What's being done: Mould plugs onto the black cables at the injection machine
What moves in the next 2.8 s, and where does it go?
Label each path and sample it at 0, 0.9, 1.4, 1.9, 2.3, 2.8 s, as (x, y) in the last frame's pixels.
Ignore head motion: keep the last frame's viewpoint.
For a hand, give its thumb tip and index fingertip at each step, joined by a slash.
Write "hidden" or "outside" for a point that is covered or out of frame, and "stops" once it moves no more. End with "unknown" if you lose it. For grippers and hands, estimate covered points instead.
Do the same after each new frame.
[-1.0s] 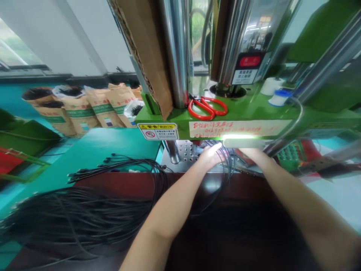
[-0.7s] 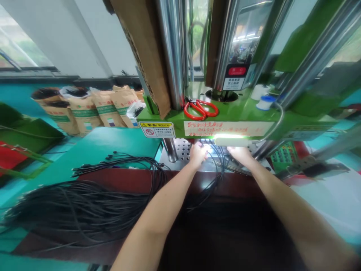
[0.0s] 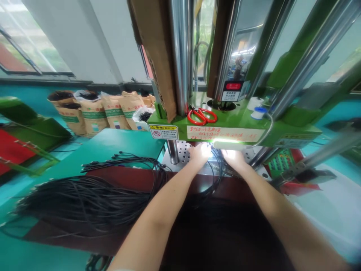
left hand: (208, 147)/(205, 148) (207, 150)/(207, 148) (208, 148)/(207, 148) (214, 149)/(213, 150) (213, 146)/(213, 146) (216, 152)/(214, 144)
right hand: (223, 147)/(222, 146) (224, 149)/(221, 152) (222, 148)/(219, 148) (217, 147)/(215, 149) (218, 145)/(215, 147) (216, 152)/(214, 147)

